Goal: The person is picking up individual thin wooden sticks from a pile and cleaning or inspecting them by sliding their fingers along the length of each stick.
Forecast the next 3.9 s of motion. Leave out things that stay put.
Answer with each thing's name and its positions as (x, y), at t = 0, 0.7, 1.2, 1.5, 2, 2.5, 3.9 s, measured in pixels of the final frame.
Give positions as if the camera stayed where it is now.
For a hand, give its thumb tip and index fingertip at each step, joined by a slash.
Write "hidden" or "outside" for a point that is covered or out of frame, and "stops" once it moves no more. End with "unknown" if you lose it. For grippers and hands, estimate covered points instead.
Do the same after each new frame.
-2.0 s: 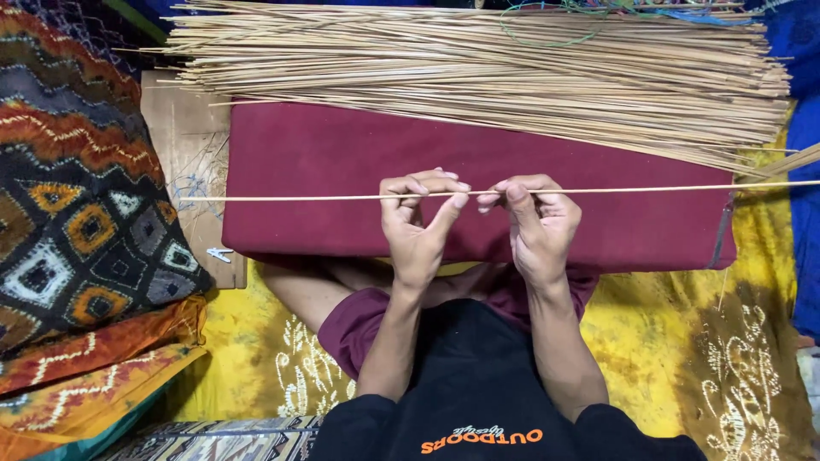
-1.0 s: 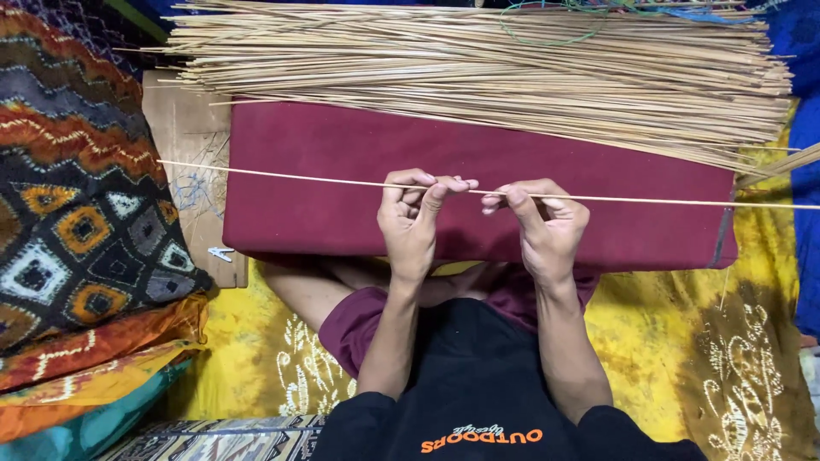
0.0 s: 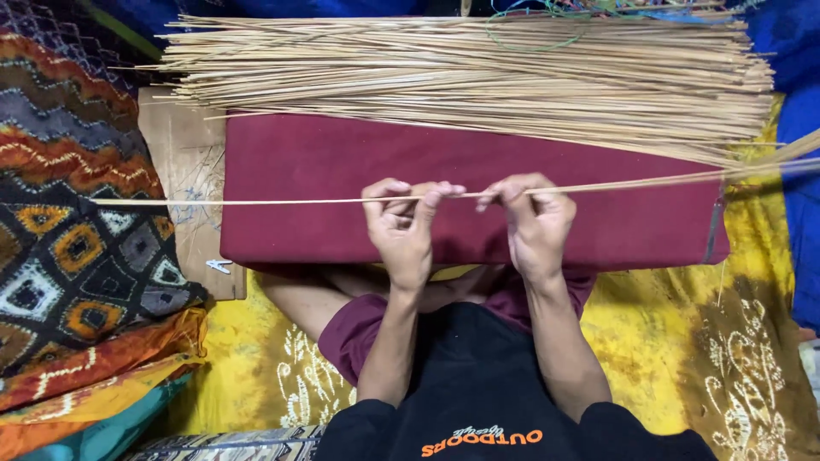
thin wooden stick: (461, 195) (430, 209) (440, 195) (433, 202) (438, 202) (434, 201) (442, 203)
left hand: (438, 189)/(407, 187) (449, 199)/(424, 206) (422, 189)/(399, 195) (434, 195)/(413, 202) (427, 192)/(402, 200) (423, 194)/(402, 205) (433, 201)/(414, 210)
right hand: (506, 184)/(497, 192) (510, 184)/(502, 197) (503, 194)/(497, 187) (494, 187)/(476, 197) (464, 204)/(459, 204) (492, 198)/(484, 191) (498, 196)/(499, 199)

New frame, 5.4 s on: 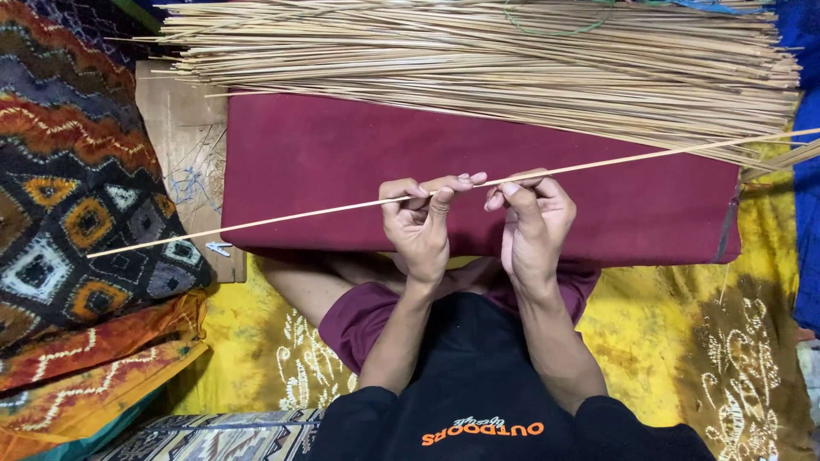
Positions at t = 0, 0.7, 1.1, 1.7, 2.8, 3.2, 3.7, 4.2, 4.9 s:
thin wooden stick: (459, 188) (478, 185) (478, 183) (464, 185) (466, 185) stops
left hand: (450, 184)/(427, 193) (441, 182)/(421, 192) (431, 179)/(411, 189) (434, 184)/(412, 193) (432, 183)/(412, 192) (433, 184)/(413, 194) (442, 188)/(421, 199) (426, 190)/(405, 197) (472, 191)/(439, 183)
right hand: (506, 182)/(506, 185) (502, 189)/(502, 197) (488, 196)/(486, 200) (504, 187)/(504, 181) (501, 191)/(498, 186) (500, 189)/(502, 186) (503, 183)/(507, 188) (490, 181)/(491, 199) (536, 190)/(510, 196)

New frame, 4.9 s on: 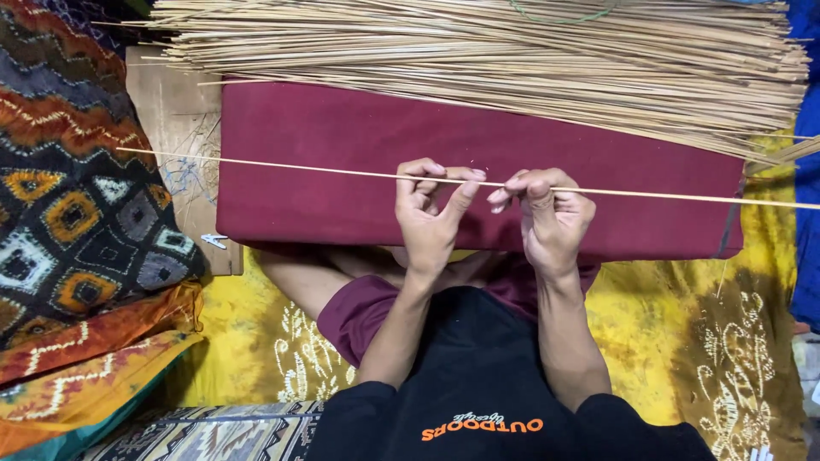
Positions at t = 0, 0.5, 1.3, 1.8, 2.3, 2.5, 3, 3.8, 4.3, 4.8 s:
thin wooden stick: (471, 182) (473, 183) (487, 195) (479, 166) (479, 152) (482, 152) (474, 169) (471, 173) (460, 180) (476, 172)
left hand: (475, 182)/(440, 174) (472, 190)/(441, 177) (456, 193)/(424, 176) (431, 175)/(425, 170) (410, 183)/(410, 176) (412, 185)/(415, 179) (459, 167)/(464, 168) (452, 170)/(457, 172) (456, 177)/(460, 187) (459, 181)/(461, 165)
right hand: (540, 181)/(513, 188) (538, 185)/(513, 193) (504, 199)/(485, 203) (563, 165)/(540, 174) (612, 156)/(582, 164) (624, 156)/(591, 166) (590, 164)/(562, 177) (591, 162)/(564, 177) (591, 158)/(560, 170) (605, 156)/(572, 165)

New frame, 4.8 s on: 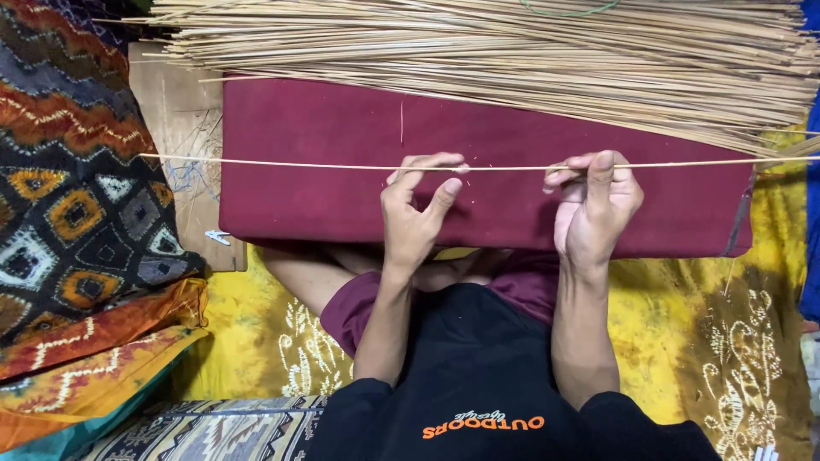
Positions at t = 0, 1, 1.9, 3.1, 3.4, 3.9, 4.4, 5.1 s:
left hand: (462, 178)/(464, 162) (460, 179)/(463, 174) (455, 175)/(459, 174) (434, 169)/(436, 173) (433, 173)/(433, 176) (434, 177)/(438, 178) (440, 173)/(441, 177) (426, 175)/(428, 175)
right hand: (612, 153)/(578, 162) (607, 159)/(572, 173) (604, 171)/(572, 181) (568, 185)/(543, 192) (570, 184)/(543, 191) (598, 176)/(571, 185) stops

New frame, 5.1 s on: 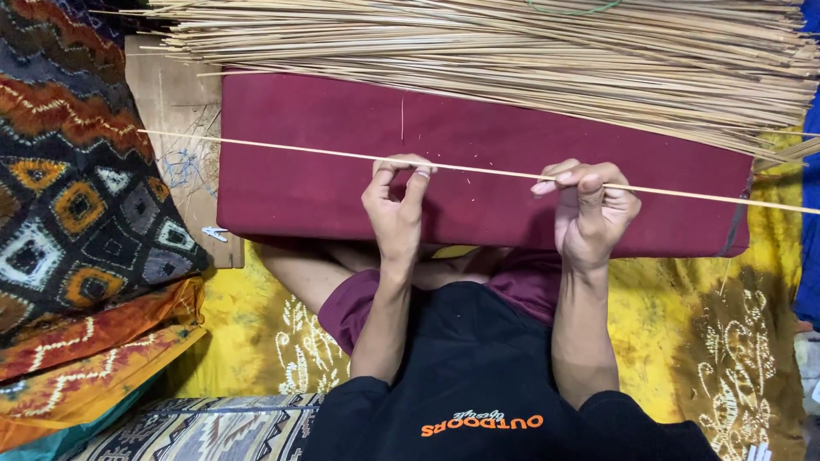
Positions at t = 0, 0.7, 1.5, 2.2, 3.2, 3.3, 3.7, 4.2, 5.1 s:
thin wooden stick: (479, 170) (476, 171) (483, 184) (487, 169) (462, 178) (459, 174) (468, 183) (477, 183) (487, 184)
left hand: (427, 171)/(429, 171) (439, 173)/(440, 177) (427, 177)/(427, 184) (416, 170)/(419, 172) (452, 184)/(450, 165) (425, 176)/(434, 169) (450, 186)/(457, 184) (457, 191)/(465, 187) (455, 194)/(466, 190)
right hand: (595, 176)/(568, 184) (596, 177)/(568, 185) (566, 190)/(544, 200) (607, 175)/(582, 185) (621, 152)/(592, 168) (629, 151)/(598, 167) (505, 191)/(495, 172) (506, 185)/(505, 175) (503, 193)/(502, 184)

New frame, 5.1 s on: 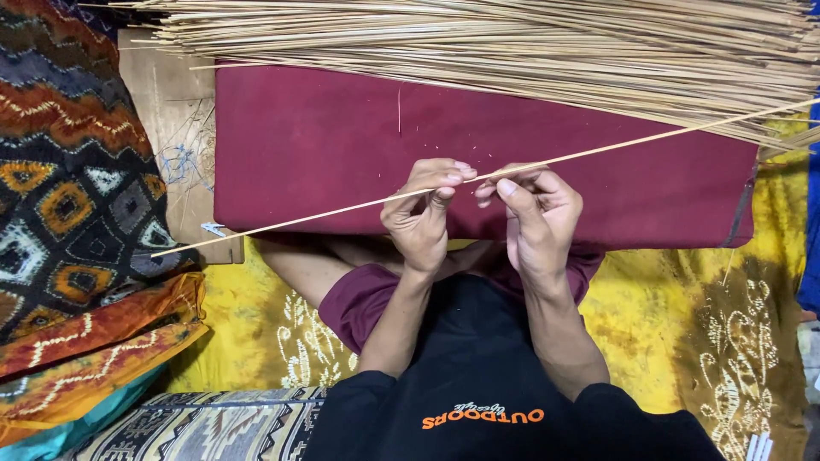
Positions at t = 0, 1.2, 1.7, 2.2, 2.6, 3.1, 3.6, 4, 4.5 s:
thin wooden stick: (484, 177) (482, 182) (481, 181) (476, 172) (471, 173) (475, 164) (463, 175) (474, 184) (493, 129)
left hand: (452, 188)/(463, 184) (454, 183)/(465, 182) (447, 180)/(458, 181) (471, 171)/(440, 167) (488, 195)/(472, 150) (485, 180)/(479, 143) (463, 171)/(474, 176) (431, 154)/(443, 162) (398, 170)/(391, 131)
right hand: (500, 186)/(501, 176) (495, 188)/(493, 180) (483, 189)/(488, 180) (557, 166)/(530, 175) (565, 160)/(536, 173) (577, 159)/(548, 168) (579, 161)/(549, 174) (643, 156)/(595, 167) (671, 155)/(626, 153)

